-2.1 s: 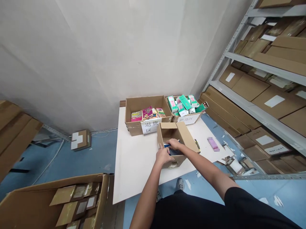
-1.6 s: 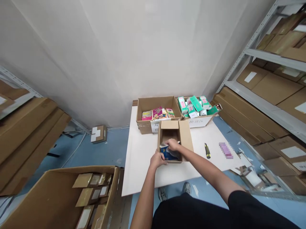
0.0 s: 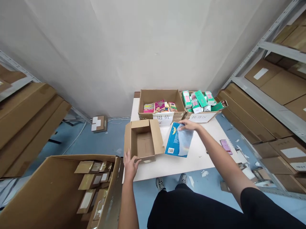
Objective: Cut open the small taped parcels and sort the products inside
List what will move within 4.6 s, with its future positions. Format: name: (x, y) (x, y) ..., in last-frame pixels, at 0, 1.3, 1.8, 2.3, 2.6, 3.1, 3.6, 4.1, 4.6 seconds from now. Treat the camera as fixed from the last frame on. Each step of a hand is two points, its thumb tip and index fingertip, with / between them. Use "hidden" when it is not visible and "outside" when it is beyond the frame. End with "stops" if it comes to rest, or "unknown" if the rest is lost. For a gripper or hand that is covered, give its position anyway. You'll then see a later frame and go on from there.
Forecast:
blue book: (177, 140) (170, 150) (177, 145) (183, 123) (185, 122) (179, 111) (182, 115) (188, 111) (182, 110)
translucent plastic bag: (185, 139) (184, 146) stops
left hand: (139, 159)/(138, 159) (169, 156)/(168, 155) (184, 149)/(182, 148) (201, 136)/(192, 124) (203, 134)/(194, 123) (215, 124)/(203, 111) (204, 130)/(196, 116) (212, 122)/(205, 112) (215, 119)/(201, 107)
right hand: (179, 129)/(176, 128) (180, 167)/(176, 156) unknown

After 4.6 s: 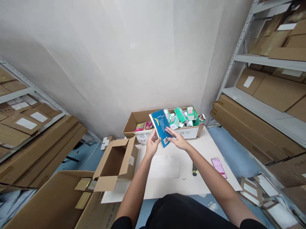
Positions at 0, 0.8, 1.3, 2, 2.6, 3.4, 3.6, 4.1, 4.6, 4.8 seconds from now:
open cardboard box: (116, 162) (116, 162) (116, 162) (116, 162) (116, 162) (130, 166) (132, 164) (148, 163) (206, 176) (243, 215)
blue book: (162, 128) (157, 125) stops
translucent plastic bag: (165, 167) (165, 167) (165, 167) (167, 166) (164, 169) (111, 168) (116, 168) (137, 169) (212, 196) outside
left hand: (163, 137)/(156, 126) (145, 127)/(143, 121) (149, 142)/(150, 138) (163, 174)/(164, 168) (146, 168)/(148, 164) (118, 182)/(119, 180) (121, 182)/(121, 181) (132, 189)/(134, 181) (192, 210)/(195, 208) outside
right hand: (168, 139)/(166, 127) (161, 126)/(162, 121) (164, 139)/(163, 139) (172, 170)/(172, 167) (166, 168)/(169, 162) (119, 175)/(117, 171) (128, 183)/(127, 176) (146, 188)/(144, 189) outside outside

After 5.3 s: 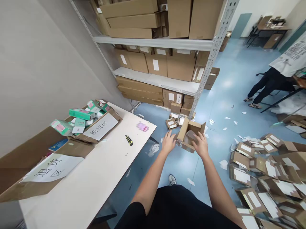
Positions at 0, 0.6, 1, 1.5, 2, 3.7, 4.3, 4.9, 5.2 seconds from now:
open cardboard box: (190, 135) (187, 141) stops
translucent plastic bag: (191, 135) (178, 148) hidden hidden hidden hidden hidden hidden hidden
small taped parcel: hidden hidden hidden hidden outside outside outside outside (68, 199)
left hand: (174, 141)/(176, 135) (134, 157)/(132, 149) (73, 226)/(63, 219) outside outside outside outside outside (48, 211)/(51, 205)
right hand: (193, 141)/(192, 135) (145, 146)/(141, 139) (85, 204)/(75, 197) outside outside outside outside outside (65, 190)/(63, 190)

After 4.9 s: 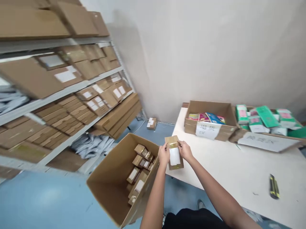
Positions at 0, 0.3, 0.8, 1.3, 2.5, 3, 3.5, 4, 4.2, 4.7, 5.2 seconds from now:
small taped parcel: (174, 153) (209, 156) (217, 161) (217, 157) (226, 157) (224, 158) (221, 158) (224, 158) (224, 159) (222, 156) (222, 155)
yellow and black utility knife: (274, 186) (274, 186) (274, 186) (274, 186) (270, 178) (232, 151) (222, 149) (236, 171) (244, 174) (244, 155) (252, 169)
left hand: (166, 148)/(167, 142) (201, 149)/(201, 146) (215, 153)/(212, 148) unknown
right hand: (179, 145)/(176, 141) (214, 150)/(211, 147) (224, 156)/(224, 155) (224, 166)/(228, 157) (267, 179)/(270, 178) (233, 155)/(231, 149) (224, 155)/(221, 149) (241, 179)/(233, 170) (246, 177)/(242, 171) (239, 156)/(243, 155) (244, 161)/(247, 167)

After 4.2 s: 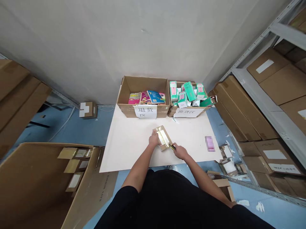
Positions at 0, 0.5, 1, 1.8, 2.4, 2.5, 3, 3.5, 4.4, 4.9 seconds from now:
yellow and black utility knife: (174, 148) (175, 131) (179, 141) (178, 142) (174, 126) (176, 132) (174, 130) (175, 145) (176, 151) (169, 147)
left hand: (161, 146)/(159, 134) (162, 143)/(157, 140) (161, 141)/(161, 138) (162, 138)/(161, 135) (157, 140)/(158, 138) (159, 140)/(162, 136) (157, 145)/(157, 138) (161, 143)/(160, 133) (164, 142)/(160, 133) (160, 146)/(158, 136)
right hand: (175, 150)/(173, 145) (173, 133)/(176, 130) (175, 136)/(177, 140) (176, 138)/(176, 141) (169, 128)/(173, 128) (170, 132)/(173, 133) (167, 134)/(173, 131) (173, 139)/(174, 143) (173, 145)/(174, 148) unknown

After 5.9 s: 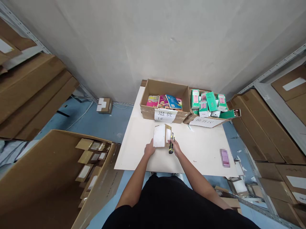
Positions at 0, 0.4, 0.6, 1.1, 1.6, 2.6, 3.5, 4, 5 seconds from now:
small taped parcel: (162, 136) (155, 136) (156, 137) (162, 139) (161, 139) (168, 138) (186, 144) (186, 144) (184, 143)
yellow and black utility knife: (171, 144) (165, 146) (171, 149) (162, 132) (168, 139) (181, 155) (201, 157) (199, 154) (199, 154)
left hand: (154, 148)/(152, 138) (148, 141)/(152, 130) (151, 143)/(156, 130) (160, 147)/(159, 132) (160, 147)/(159, 134) (169, 146)/(163, 136) (186, 150)/(185, 141) (186, 150)/(184, 141) (184, 149)/(181, 140)
right hand: (171, 138)/(169, 141) (163, 141)/(163, 143) (169, 143)/(169, 146) (163, 134)/(162, 129) unknown

